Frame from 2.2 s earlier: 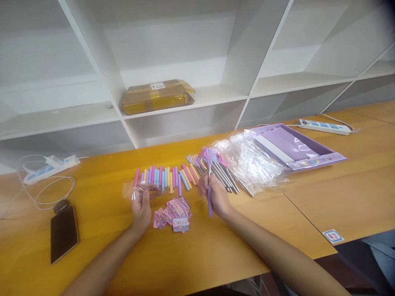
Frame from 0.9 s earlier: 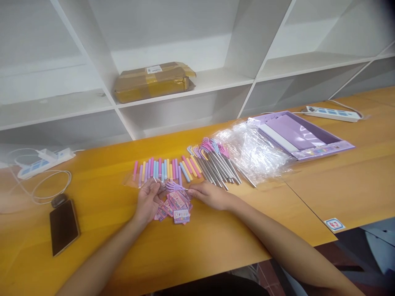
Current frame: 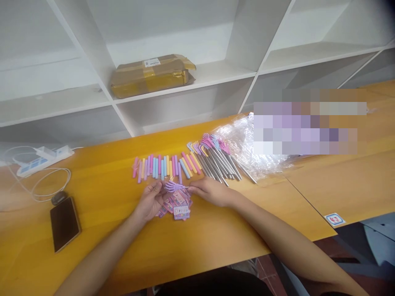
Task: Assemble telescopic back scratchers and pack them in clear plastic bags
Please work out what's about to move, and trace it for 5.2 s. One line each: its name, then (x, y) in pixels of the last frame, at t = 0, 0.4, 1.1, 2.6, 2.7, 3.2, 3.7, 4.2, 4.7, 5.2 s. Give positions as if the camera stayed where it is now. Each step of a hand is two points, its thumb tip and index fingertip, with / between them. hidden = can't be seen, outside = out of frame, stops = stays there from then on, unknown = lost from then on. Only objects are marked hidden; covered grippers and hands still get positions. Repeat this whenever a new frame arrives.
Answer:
purple back scratcher: (191, 189) (191, 189) (193, 190) (182, 190) (173, 183) (166, 190) (165, 195) (156, 189) (154, 191) (168, 199)
clear plastic bag: (150, 181) (152, 180) (157, 188) (155, 187) (147, 179) (145, 188) (147, 197) (147, 191) (152, 188) (166, 194)
pink handle sleeve: (135, 167) (135, 167) (135, 167) (135, 167) (135, 167) (127, 165) (118, 161) stops
left hand: (162, 181)/(163, 184) (165, 185)/(168, 187) (165, 186)/(170, 187) (169, 185)/(170, 184) (160, 179)/(161, 179) (167, 187)/(171, 187) (174, 197)/(174, 191) (167, 192)/(163, 185) (186, 215)/(185, 203) (191, 228)/(193, 218)
right hand: (188, 189)/(194, 197) (188, 189)/(195, 198) (190, 189)/(197, 197) (186, 197)/(180, 180) (187, 191)/(185, 188) (182, 194)/(187, 202) (183, 194)/(188, 203) (187, 189)/(187, 188) (179, 214)/(181, 211) (180, 234)/(165, 202)

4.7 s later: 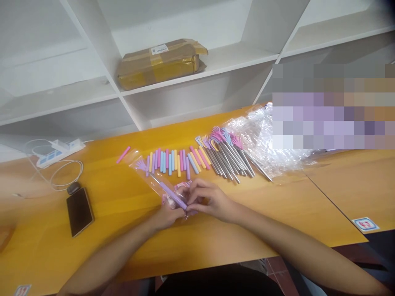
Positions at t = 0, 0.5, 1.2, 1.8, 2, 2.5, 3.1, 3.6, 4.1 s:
purple back scratcher: (162, 185) (175, 194) (180, 187) (187, 175) (184, 172) (167, 169) (172, 171) stops
clear plastic bag: (159, 182) (174, 189) (177, 178) (187, 173) (182, 167) (165, 165) (169, 166) stops
left hand: (194, 210)/(193, 198) (199, 224)/(201, 214) (194, 233)/(200, 230) (183, 191)/(194, 199) (188, 196)/(192, 198) (183, 188)/(181, 187) (187, 191)/(187, 188) (188, 194)/(189, 192) (193, 201)/(190, 194)
right hand: (188, 210)/(189, 206) (188, 229)/(173, 197) (187, 226)/(176, 211) (190, 208)/(180, 191) (190, 212)/(179, 196) (192, 202)/(188, 199) (191, 201)/(189, 200) (191, 197)/(192, 197) (190, 197)/(192, 196)

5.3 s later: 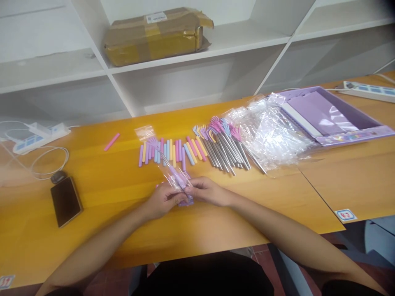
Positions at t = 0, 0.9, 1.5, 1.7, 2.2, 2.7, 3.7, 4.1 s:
purple back scratcher: (171, 169) (174, 166) (183, 171) (176, 174) (167, 172) stops
clear plastic bag: (168, 164) (171, 161) (182, 166) (175, 168) (166, 166) stops
left hand: (186, 195)/(187, 202) (181, 196)/(185, 203) (170, 177)/(175, 169) (172, 174)/(168, 163) (167, 168)/(161, 160) stops
right hand: (185, 190)/(185, 199) (191, 190)/(193, 201) (191, 197)/(194, 206) (186, 205)/(190, 212) (187, 195)/(190, 187) (186, 210)/(186, 190) (192, 208)/(199, 200) (192, 211)/(196, 197)

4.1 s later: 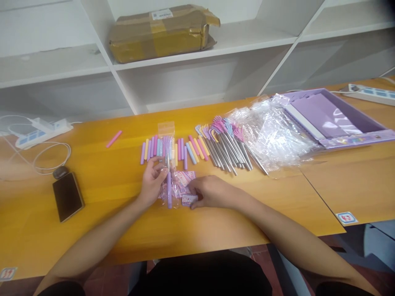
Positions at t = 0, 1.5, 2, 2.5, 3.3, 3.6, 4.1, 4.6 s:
purple back scratcher: (169, 173) (170, 208) (169, 218) (170, 218) (172, 220) (171, 222) (172, 221) (169, 232)
clear plastic bag: (169, 166) (172, 202) (173, 212) (174, 212) (176, 214) (174, 217) (176, 215) (173, 221)
small printed label card: (189, 199) (192, 180) (187, 182) (187, 182) (195, 183) (203, 175) (203, 163) (205, 163)
left hand: (168, 168)/(163, 160) (177, 177)/(182, 172) (185, 187)/(185, 171) (187, 190)/(190, 177) (190, 195)/(193, 181) (189, 194)/(191, 185) (190, 198)/(189, 174) (188, 193)/(189, 172)
right hand: (193, 209)/(197, 196) (195, 180)/(187, 175) (191, 181)/(184, 176) (193, 182)/(184, 175) (195, 181)/(190, 179) (198, 173)/(199, 173) (196, 168)/(196, 168) (202, 165)/(196, 168)

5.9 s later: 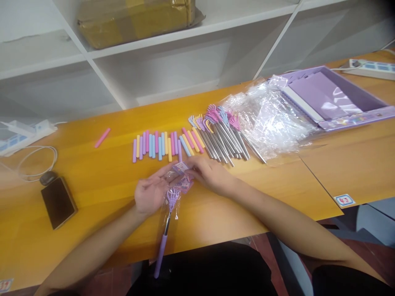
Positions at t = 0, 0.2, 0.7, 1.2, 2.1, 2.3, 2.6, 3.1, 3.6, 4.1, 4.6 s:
purple back scratcher: (166, 230) (167, 230) (167, 231) (168, 232) (168, 230) (170, 232) (175, 225) (173, 228) (171, 233) (172, 234) (177, 233)
clear plastic bag: (169, 220) (169, 220) (169, 220) (170, 221) (170, 221) (172, 222) (177, 217) (174, 220) (171, 224) (173, 224) (177, 224)
small printed label card: (181, 167) (180, 169) (179, 171) (178, 175) (176, 178) (180, 180) (184, 173) (179, 176) (176, 179) (178, 180) (179, 180)
left hand: (157, 177)/(178, 163) (155, 176)/(177, 163) (159, 176)/(178, 164) (160, 177)/(179, 165) (161, 177)/(177, 162) (169, 181)/(179, 161) (183, 186)/(188, 174) (181, 183)/(184, 181) (177, 178)/(179, 179) (178, 180)/(182, 181) (178, 181)/(183, 179)
right hand: (188, 170)/(182, 163) (188, 171)/(182, 166) (188, 174)/(182, 170) (186, 177)/(180, 174) (184, 175)/(182, 162) (185, 172)/(182, 158) (192, 165)/(188, 164) (185, 180)/(183, 178) (187, 187)/(176, 181) (188, 188)/(181, 185) (189, 174)/(194, 178)

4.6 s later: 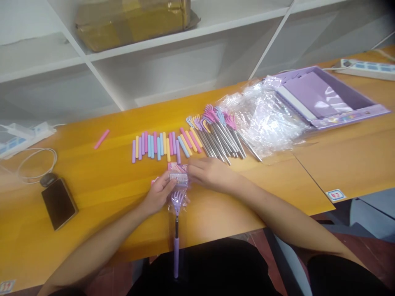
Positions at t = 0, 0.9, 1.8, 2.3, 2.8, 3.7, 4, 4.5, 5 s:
purple back scratcher: (177, 231) (169, 254) (373, 108) hidden hidden hidden hidden hidden hidden
clear plastic bag: (177, 222) (172, 242) outside hidden hidden hidden hidden hidden hidden
small printed label card: (178, 179) (184, 191) hidden hidden hidden hidden hidden hidden hidden
left hand: (177, 181)/(182, 179) (184, 190)/(182, 183) (182, 189)/(188, 185) (183, 190)/(192, 190) (187, 195)/(194, 196) (191, 206)/(185, 206) (193, 206)/(187, 206) stops
right hand: (188, 174)/(193, 177) (164, 254)/(163, 250) (314, 115)/(294, 125) unknown

